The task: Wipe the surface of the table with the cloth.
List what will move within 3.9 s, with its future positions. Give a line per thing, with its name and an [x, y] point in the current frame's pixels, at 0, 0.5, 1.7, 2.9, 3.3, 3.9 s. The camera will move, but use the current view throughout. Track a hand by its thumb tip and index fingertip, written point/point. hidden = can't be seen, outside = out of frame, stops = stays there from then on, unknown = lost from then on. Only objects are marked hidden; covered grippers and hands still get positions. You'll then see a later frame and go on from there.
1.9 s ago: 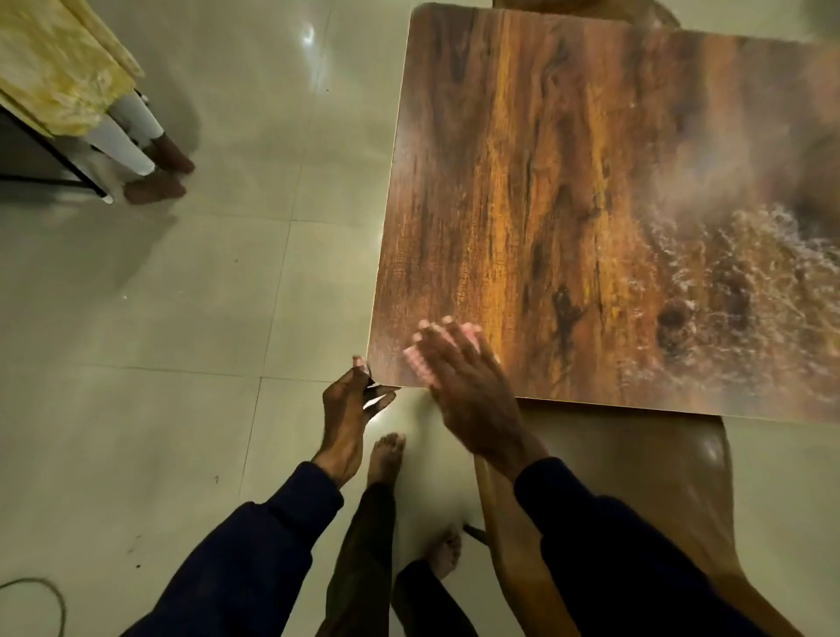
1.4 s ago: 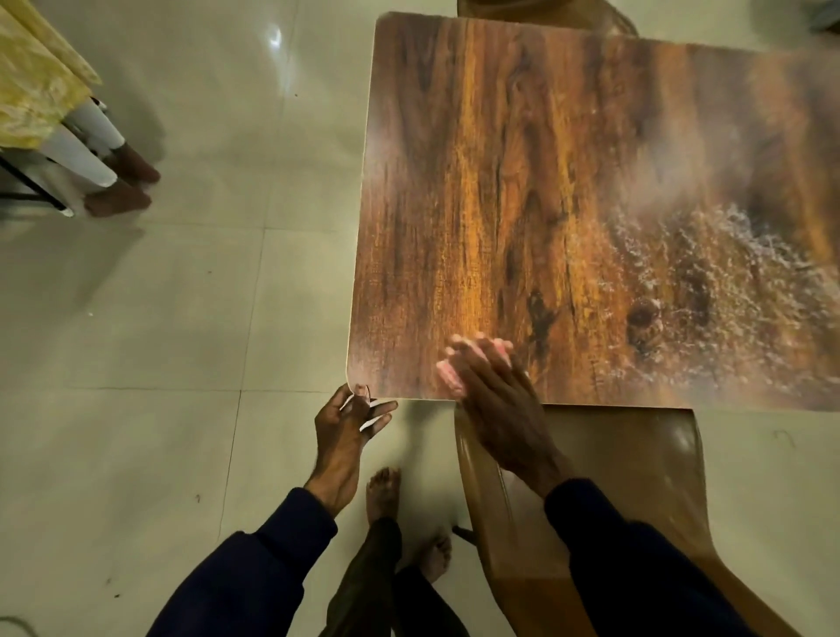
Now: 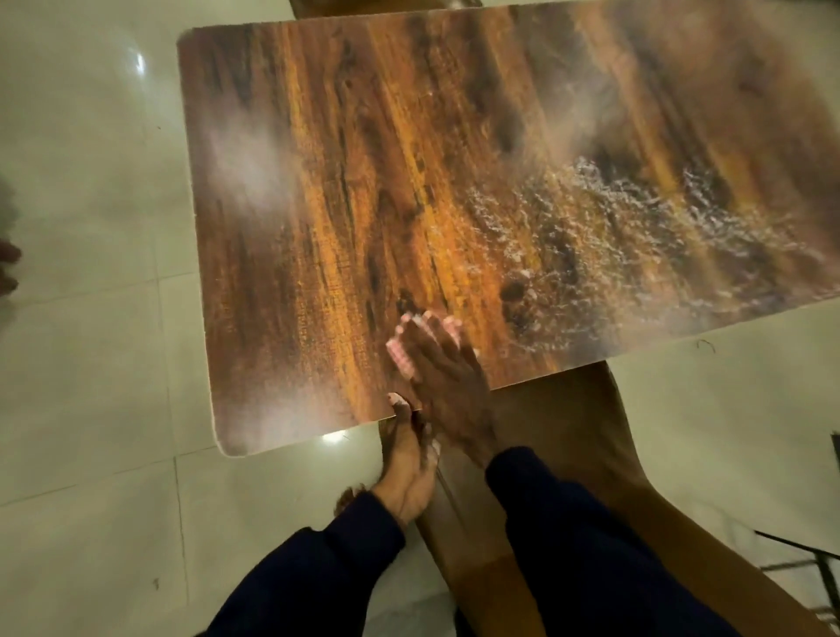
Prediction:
pink cloth: [429, 324] [496, 327] [623, 312] [559, 222] [529, 207] [486, 185]

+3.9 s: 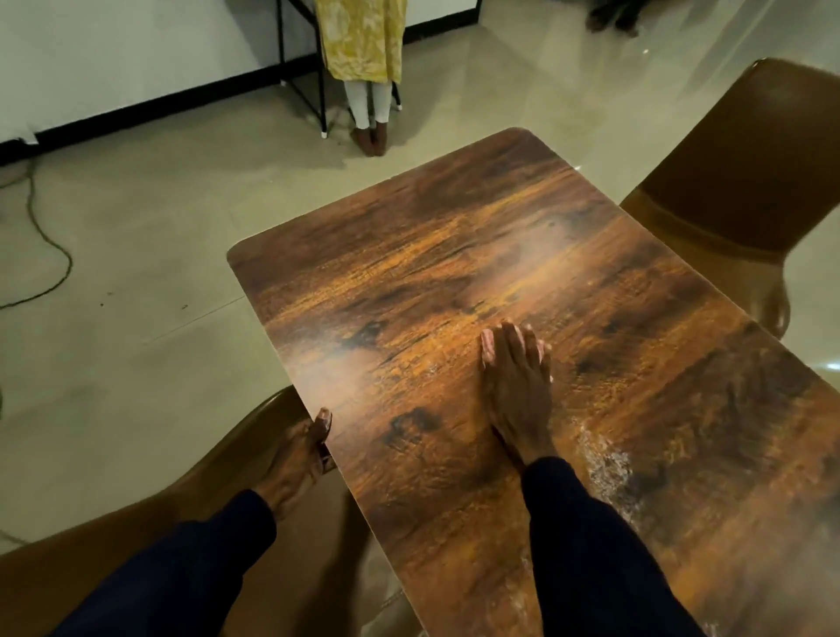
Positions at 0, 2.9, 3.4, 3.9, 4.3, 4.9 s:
pink cloth: [512, 348] hidden hidden [554, 379] [590, 479] [619, 557]

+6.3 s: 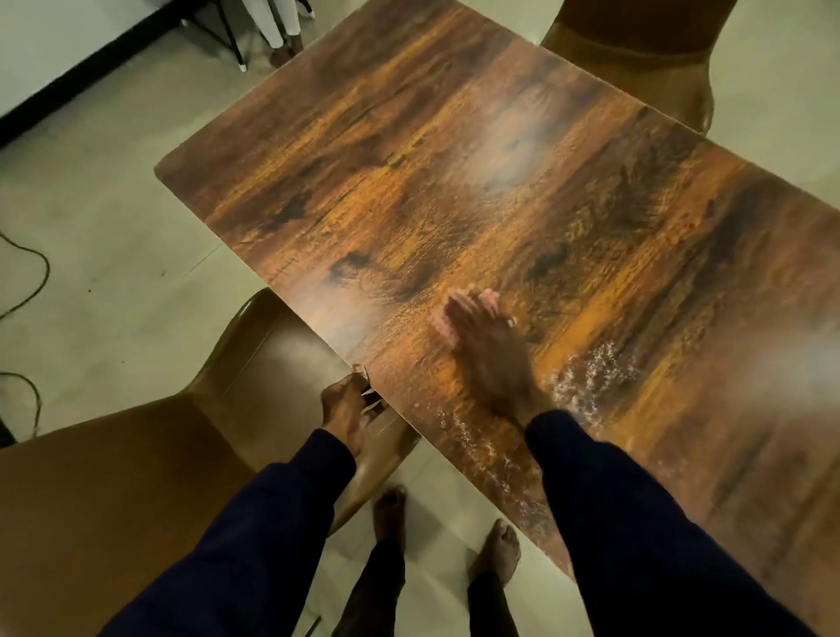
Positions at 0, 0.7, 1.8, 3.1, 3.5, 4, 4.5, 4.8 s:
pink cloth: [466, 314] [460, 396] [553, 411] [462, 398] [640, 305] [622, 452] [650, 536] [667, 432]
left hand: [366, 369]/[374, 380] [385, 391]/[389, 390] [407, 482]/[421, 483] [441, 445]/[448, 450] [446, 451]/[444, 445] [523, 540]/[524, 527] outside/[642, 628] outside
right hand: [459, 334]/[444, 301] [459, 425]/[436, 388] [549, 434]/[531, 393] [458, 426]/[441, 385] [633, 324]/[619, 288] [633, 477]/[595, 451] [666, 559]/[618, 532] [668, 464]/[636, 423]

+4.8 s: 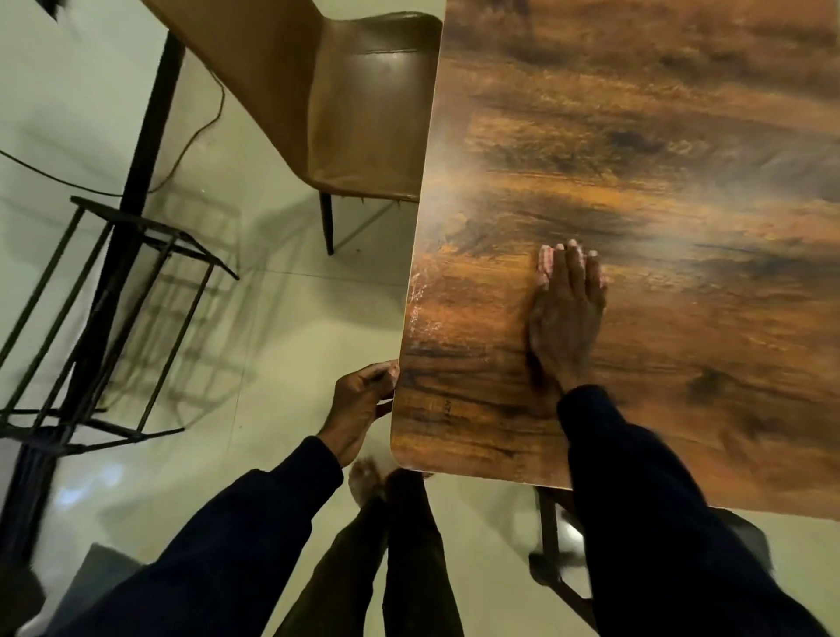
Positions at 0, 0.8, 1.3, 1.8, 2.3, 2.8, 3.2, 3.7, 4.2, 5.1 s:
pink cloth: [567, 268] [476, 428] [546, 439] [529, 416] [518, 394] [468, 390] [483, 290] [467, 231] [468, 203] [478, 198]
left hand: [401, 371]/[408, 365] [385, 439]/[399, 440] [399, 452]/[407, 450] [402, 452]/[409, 450] [382, 456]/[404, 454] [364, 438]/[387, 433] [378, 417]/[392, 409] [376, 385]/[392, 381] [406, 328]/[409, 325] [404, 313]/[403, 312]
right hand: [543, 283]/[556, 248] [472, 457]/[455, 416] [552, 459]/[537, 420] [519, 433]/[519, 391] [497, 408]/[501, 370] [457, 417]/[443, 375] [470, 311]/[469, 266] [454, 254]/[451, 218] [455, 227]/[449, 191] [472, 222]/[455, 189]

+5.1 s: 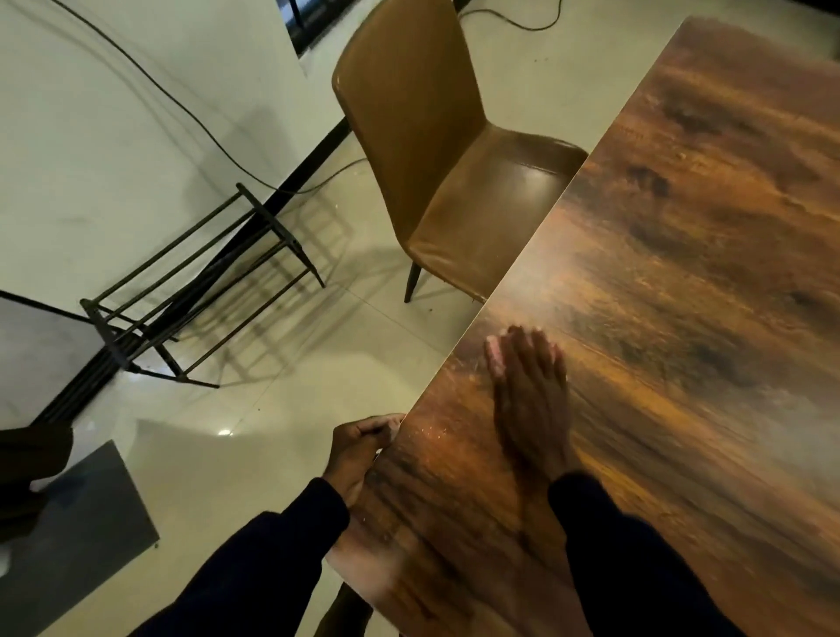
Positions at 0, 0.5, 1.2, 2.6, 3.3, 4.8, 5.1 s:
pink cloth: [522, 353] [420, 457] [385, 535] [499, 615] [450, 487] [614, 404] [661, 334]
left hand: [403, 422]/[406, 419] [341, 476]/[359, 481] [297, 551]/[319, 551] [333, 541]/[344, 543] [333, 508]/[349, 515] [406, 425]/[406, 419] [413, 426]/[416, 424]
right hand: [507, 371]/[505, 334] [406, 486]/[403, 439] [369, 555]/[366, 510] [461, 636]/[486, 579] [410, 509]/[424, 459] [603, 422]/[594, 382] [640, 344]/[647, 314]

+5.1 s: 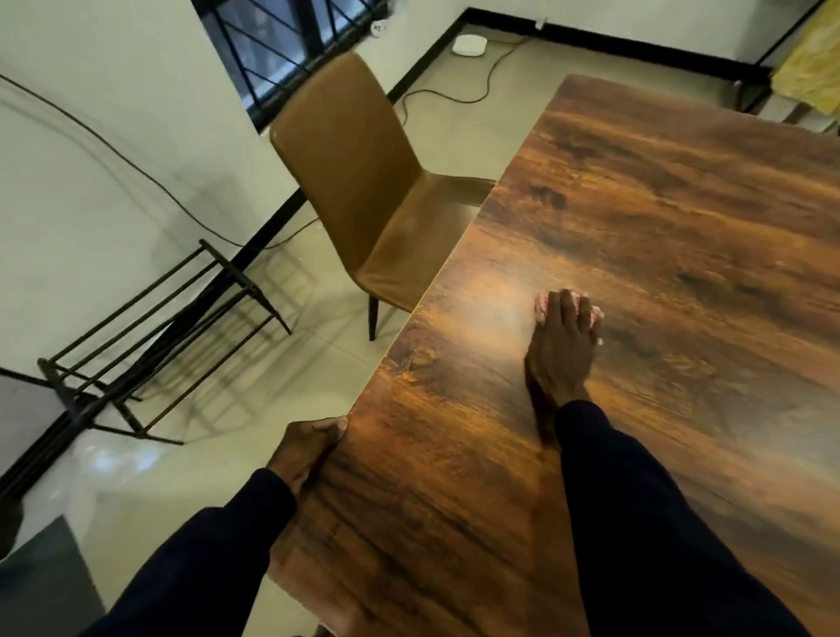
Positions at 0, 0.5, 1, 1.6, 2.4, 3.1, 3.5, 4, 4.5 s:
pink cloth: [566, 311] [432, 332] [531, 545] [318, 484] [400, 560] outside outside [522, 599] [402, 556]
left hand: [350, 422]/[353, 419] [345, 418]/[349, 418] [264, 541]/[281, 534] [242, 567]/[266, 556] [243, 585]/[271, 569] [264, 617]/[292, 585] outside/[340, 614] outside/[337, 626] [260, 587]/[279, 582]
right hand: [549, 323]/[553, 296] [417, 348]/[414, 323] [503, 563]/[524, 515] [294, 511]/[297, 461] [373, 575]/[396, 523] outside/[448, 604] outside/[525, 627] [489, 632]/[499, 569] [368, 596]/[374, 536]

